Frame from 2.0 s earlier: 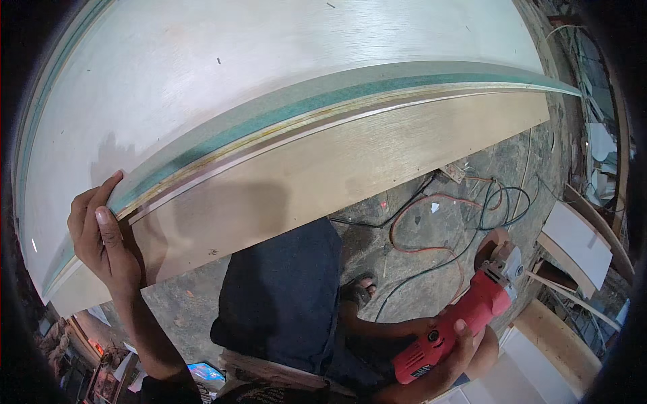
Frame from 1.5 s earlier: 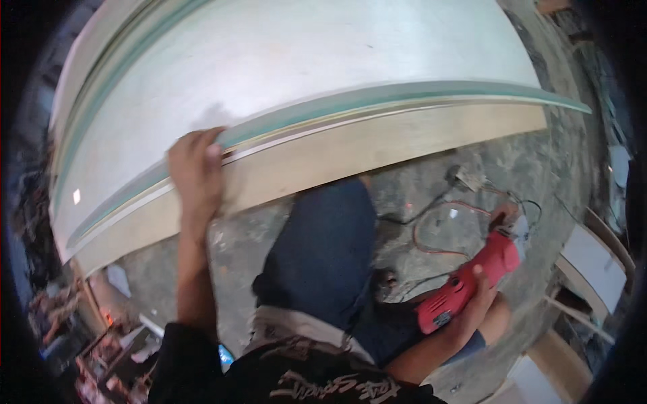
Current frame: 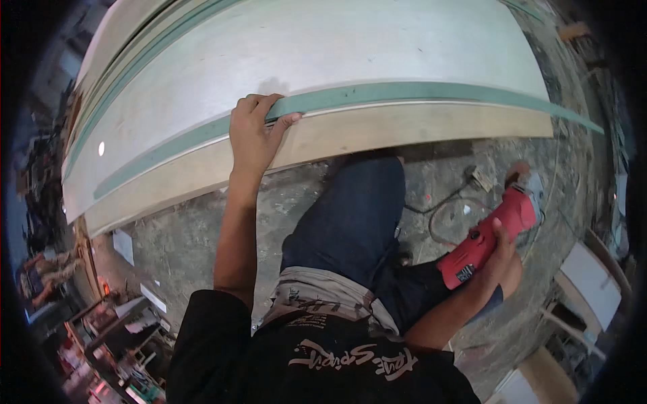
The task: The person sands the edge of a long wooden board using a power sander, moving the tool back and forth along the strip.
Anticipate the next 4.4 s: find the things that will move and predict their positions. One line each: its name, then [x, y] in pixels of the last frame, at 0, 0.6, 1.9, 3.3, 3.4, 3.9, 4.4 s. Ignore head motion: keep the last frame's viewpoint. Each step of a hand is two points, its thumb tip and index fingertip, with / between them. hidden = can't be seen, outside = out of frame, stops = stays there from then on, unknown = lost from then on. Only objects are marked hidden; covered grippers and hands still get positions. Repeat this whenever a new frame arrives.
red angle grinder: [495, 230] [444, 195] [413, 180] [418, 182] stops
long green wooden strip: [344, 96] [368, 98] [353, 101] [346, 102] [346, 102] [344, 103] [340, 102]
left hand: [299, 114]/[279, 97] [321, 115]/[306, 90] [322, 117]/[304, 95] [313, 115]/[304, 94] stops
right hand: [496, 218]/[495, 216] [426, 199]/[441, 181] [392, 177]/[406, 165] [397, 179]/[411, 168] [396, 180]/[409, 168] [393, 184]/[407, 171] [397, 187]/[411, 178]

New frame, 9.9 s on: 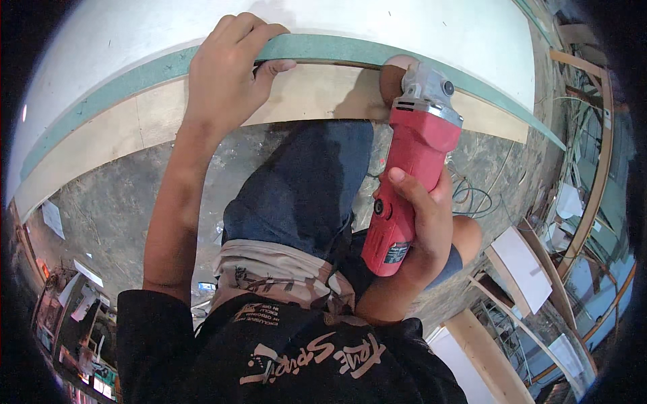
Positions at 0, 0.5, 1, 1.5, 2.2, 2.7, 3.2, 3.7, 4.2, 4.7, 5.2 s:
red angle grinder: [414, 164] [417, 162] [408, 162] [448, 195] [467, 218] [429, 191] [330, 163] [321, 154] [318, 161] [310, 158] [311, 156]
long green wooden strip: [325, 46] [325, 47] [328, 47] [340, 44] [341, 39] [303, 31] [272, 43] [266, 45] [262, 44] [256, 45] [256, 45]
left hand: [284, 56]/[282, 29] [283, 57]/[284, 28] [284, 55]/[283, 27] [286, 52]/[283, 24] [348, 58]/[354, 15] [129, 83]/[106, 64] [127, 89]/[109, 75] stops
right hand: [393, 166]/[401, 156] [395, 165]/[400, 156] [388, 163]/[397, 152] [447, 183]/[447, 174] [471, 211]/[464, 204] [412, 199]/[425, 173] [298, 181]/[321, 144] [286, 170]/[311, 135] [283, 180]/[307, 142] [276, 179]/[299, 141] [276, 174]/[300, 136]

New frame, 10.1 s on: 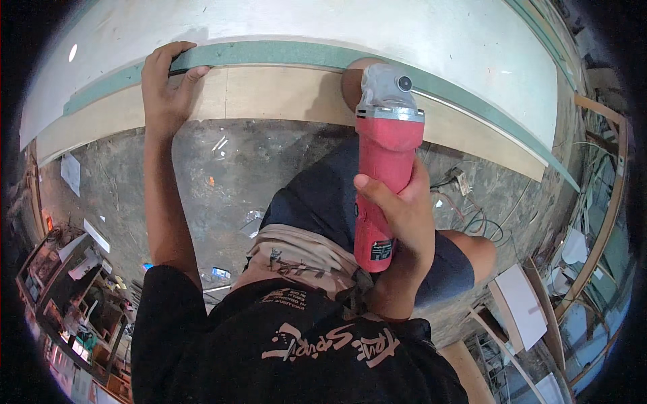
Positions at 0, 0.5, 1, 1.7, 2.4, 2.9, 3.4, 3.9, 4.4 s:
red angle grinder: [385, 161] [383, 163] [392, 160] [412, 166] [464, 204] [403, 171] [374, 158] [362, 156] [357, 156]
long green wooden strip: [328, 56] [327, 56] [325, 56] [326, 54] [365, 56] [357, 57] [335, 55] [328, 57] [323, 56]
left hand: [207, 62]/[192, 42] [207, 62]/[192, 42] [203, 62]/[190, 42] [206, 60]/[192, 40] [259, 54]/[244, 33] [273, 61]/[271, 29] [157, 63]/[160, 50] [158, 63]/[164, 55] [155, 64]/[164, 55]
right hand: [359, 176]/[375, 149] [357, 179]/[373, 153] [364, 173]/[381, 148] [390, 175]/[400, 157] [458, 203]/[459, 189] [380, 180]/[394, 154] [344, 173]/[366, 140] [333, 169]/[354, 138] [330, 169]/[350, 138]

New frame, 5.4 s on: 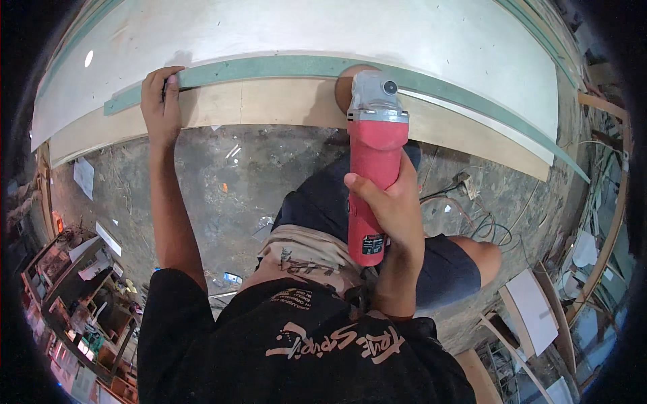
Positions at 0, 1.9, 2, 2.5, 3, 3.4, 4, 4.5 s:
red angle grinder: [375, 162] [374, 162] [370, 161] [372, 160] [367, 160] [368, 159] [373, 158] [388, 162]
right hand: [348, 174]/[365, 148] [348, 180]/[364, 152] [344, 178]/[362, 149] [347, 175]/[366, 147] [342, 175]/[359, 146] [343, 172]/[358, 143] [346, 171]/[364, 143] [360, 176]/[379, 152]

